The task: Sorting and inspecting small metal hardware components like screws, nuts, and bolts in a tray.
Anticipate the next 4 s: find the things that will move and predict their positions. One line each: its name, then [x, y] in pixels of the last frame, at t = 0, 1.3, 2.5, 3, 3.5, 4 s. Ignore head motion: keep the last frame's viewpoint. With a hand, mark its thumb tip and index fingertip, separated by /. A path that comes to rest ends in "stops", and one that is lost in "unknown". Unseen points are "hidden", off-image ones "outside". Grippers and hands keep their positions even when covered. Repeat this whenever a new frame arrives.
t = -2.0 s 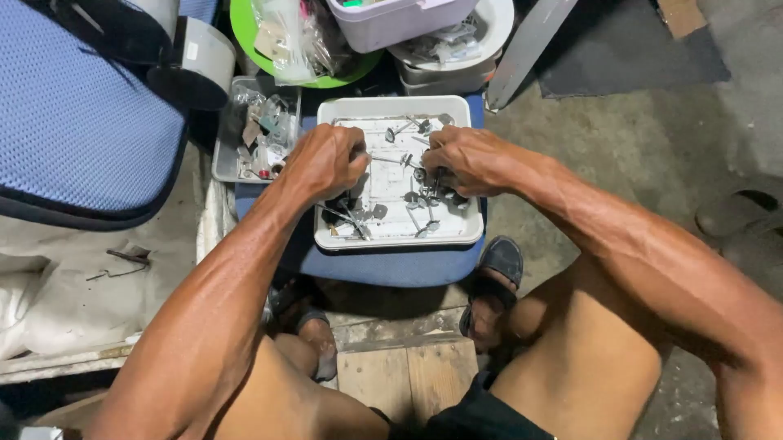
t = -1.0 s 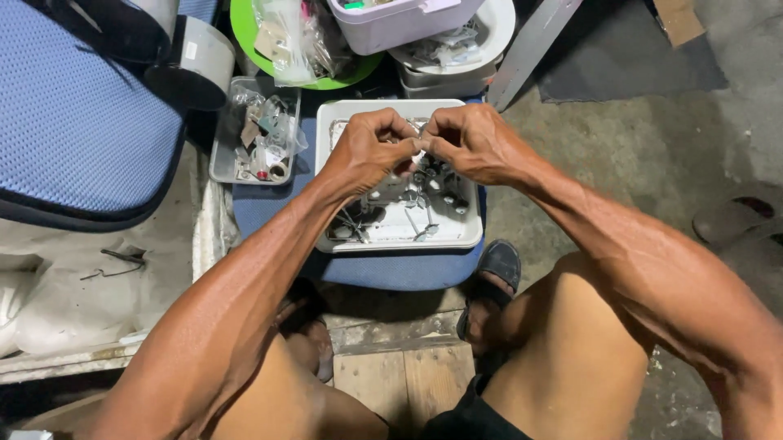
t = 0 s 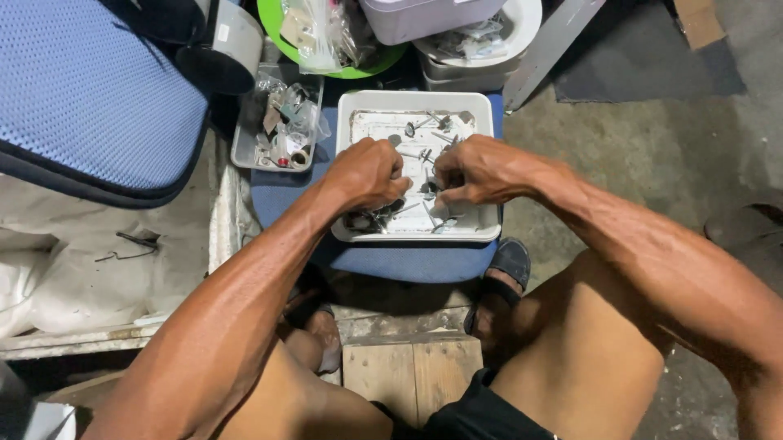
metal roofing nail with washer: [433, 187] [438, 139] hidden hidden hidden hidden
metal roofing nail with washer: hidden hidden [441, 167] [455, 121] [423, 126] [422, 151]
left hand: [396, 183]/[391, 196] [426, 142]/[426, 145] [404, 166]/[404, 159] [454, 129]/[440, 131] [422, 115]/[416, 121] [393, 173]/[394, 177]
right hand: [442, 201]/[448, 195] [449, 139]/[447, 135] [445, 165]/[443, 164] [459, 111]/[462, 115] [425, 133]/[416, 105] [427, 162]/[428, 143]

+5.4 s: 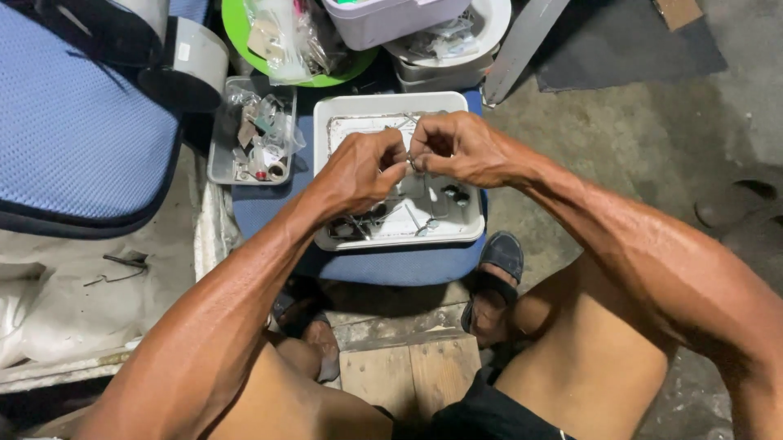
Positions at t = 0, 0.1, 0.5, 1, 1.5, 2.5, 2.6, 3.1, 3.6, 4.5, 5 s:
metal roofing nail with washer: [411, 161] [418, 152] [431, 136] hidden hidden hidden hidden hidden hidden hidden hidden
metal roofing nail with washer: hidden hidden hidden hidden [420, 164] [420, 139] [412, 136] [395, 132] hidden hidden hidden
metal roofing nail with washer: hidden hidden hidden hidden hidden hidden hidden hidden hidden [410, 138] [406, 154]
left hand: [403, 168]/[399, 166] [420, 160]/[411, 136] [386, 156]/[379, 145] [386, 163]/[387, 159] [404, 165]/[408, 151] [419, 130]/[410, 135] [416, 127]/[407, 136] [352, 114]/[350, 127] [374, 186]/[375, 186] [403, 150]/[401, 155] [404, 165]/[405, 149]
right hand: [420, 163]/[414, 158] [424, 160]/[417, 151] [440, 136]/[442, 138] [417, 168]/[415, 161] [430, 165]/[433, 160] [422, 136]/[420, 120] [412, 136]/[411, 121] [397, 137]/[406, 129] [425, 184]/[419, 178] [423, 144]/[416, 139] [412, 154]/[413, 155]

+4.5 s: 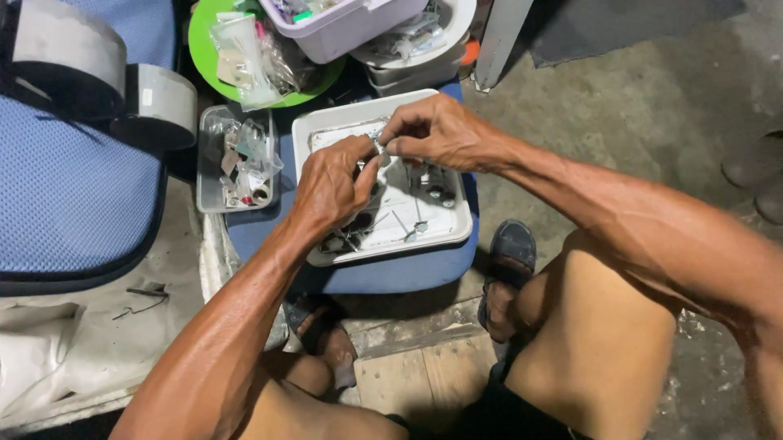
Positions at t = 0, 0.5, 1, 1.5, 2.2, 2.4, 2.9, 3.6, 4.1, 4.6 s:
metal roofing nail with washer: [379, 145] [380, 162] hidden hidden hidden hidden hidden hidden hidden hidden
metal roofing nail with washer: hidden hidden hidden [413, 178] [399, 165] [400, 162] [401, 154] hidden hidden hidden
metal roofing nail with washer: [414, 229] [414, 229] [414, 229] [414, 229] [414, 229] [414, 229] [414, 229] [413, 226] [396, 187] [387, 171]
left hand: [376, 158]/[376, 163] [378, 173]/[377, 157] [342, 162]/[345, 164] [389, 198]/[398, 170] [378, 173]/[374, 183] [377, 164]/[388, 170] [395, 150]/[395, 146] [338, 155]/[336, 134] [378, 185]/[394, 173] [363, 190]/[370, 206]
right hand: [391, 151]/[384, 147] [386, 161]/[388, 162] [400, 186]/[399, 179] [421, 179]/[415, 179] [416, 162]/[414, 158] [413, 158]/[411, 154] [402, 160]/[407, 154] [420, 229]/[409, 230] [406, 183]/[407, 186] [398, 172]/[392, 165]

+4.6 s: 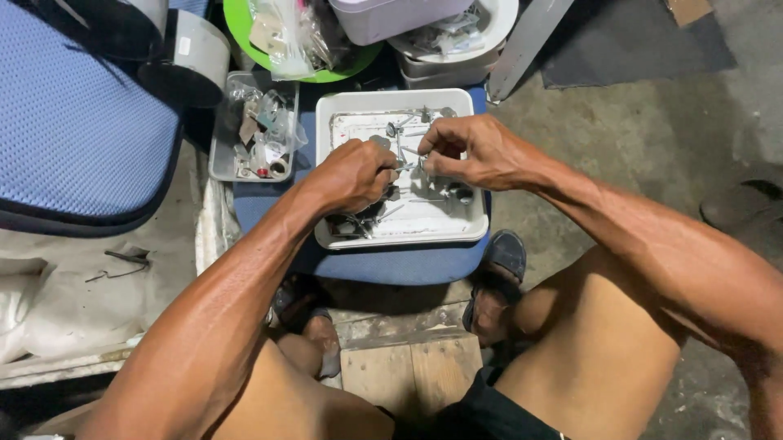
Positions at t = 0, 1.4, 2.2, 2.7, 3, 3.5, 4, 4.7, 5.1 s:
metal roofing nail with washer: hidden hidden hidden hidden hidden hidden hidden [439, 180] [444, 149]
left hand: [385, 179]/[389, 195] [412, 166]/[413, 159] [416, 167]/[416, 156] [405, 166]/[404, 132] [409, 162]/[418, 162] [420, 175]/[426, 141] [414, 171]/[409, 167] [403, 176]/[412, 155] [428, 161]/[432, 166]
right hand: [428, 164]/[423, 156] [453, 158]/[450, 148] [440, 157]/[434, 151] [431, 157]/[423, 153] [432, 154]/[431, 155] [425, 162]/[434, 171] [442, 161]/[452, 170] [442, 195]/[444, 192] [457, 148]/[441, 140]

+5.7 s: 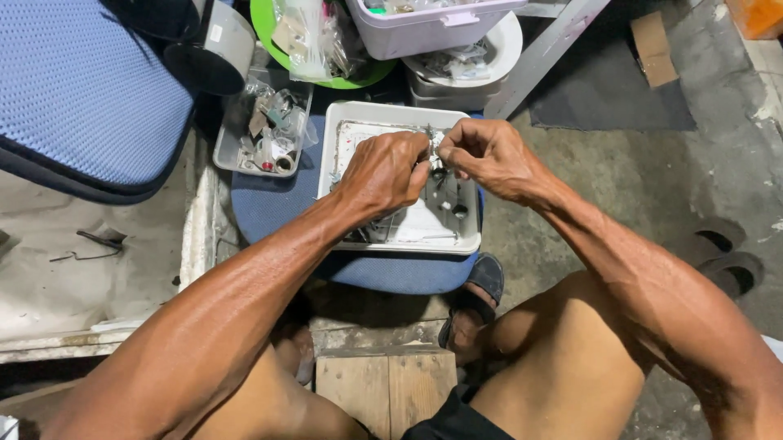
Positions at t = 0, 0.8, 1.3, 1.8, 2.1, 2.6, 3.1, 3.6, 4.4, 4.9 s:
metal roofing nail with washer: hidden hidden hidden [461, 158] [448, 171] [443, 159] hidden hidden hidden hidden
metal roofing nail with washer: hidden hidden hidden hidden hidden hidden hidden hidden [444, 137] [438, 157]
left hand: [424, 163]/[417, 165] [405, 160]/[402, 141] [404, 161]/[401, 158] [437, 178]/[433, 184] [431, 176]/[428, 183] [446, 174]/[444, 157] [412, 162]/[409, 136] [403, 171]/[404, 158] [439, 162]/[436, 160] [423, 161]/[424, 171]
right hand: [445, 155]/[443, 158] [458, 202]/[451, 200] [465, 230]/[460, 216] [479, 157]/[466, 141] [459, 171]/[455, 162] [450, 163]/[451, 166] [450, 196]/[453, 196] [453, 192]/[446, 179] [446, 144]/[446, 126] [448, 153]/[452, 146]

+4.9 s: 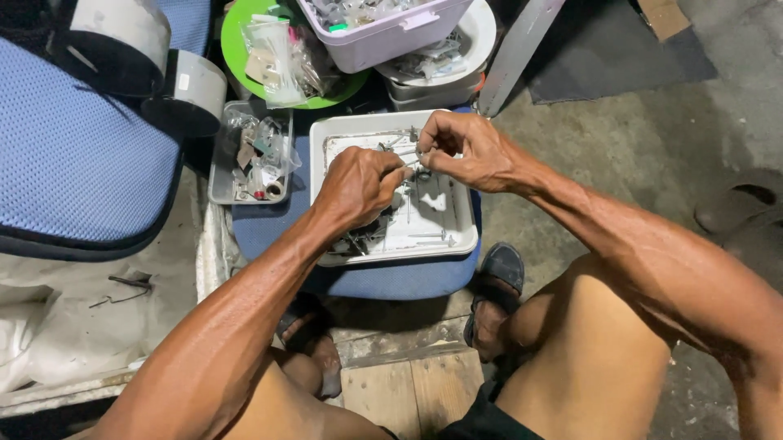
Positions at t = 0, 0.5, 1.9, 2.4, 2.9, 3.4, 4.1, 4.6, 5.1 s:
metal roofing nail with washer: hidden hidden [416, 162] [423, 160] [409, 177] [413, 155] [413, 162] hidden hidden
left hand: [400, 169]/[404, 178] [407, 161]/[408, 175] [383, 178]/[388, 173] [405, 173]/[403, 182] [407, 180]/[394, 197] [409, 173]/[407, 167] [395, 203]/[398, 190] [394, 187]/[400, 185] [417, 169]/[423, 160]
right hand: [421, 158]/[424, 150] [430, 156]/[427, 155] [429, 174]/[418, 159] [431, 155]/[420, 145] [408, 181]/[398, 173] [417, 164]/[415, 156] [421, 165]/[414, 151] [451, 173]/[440, 167] [442, 164]/[439, 162]

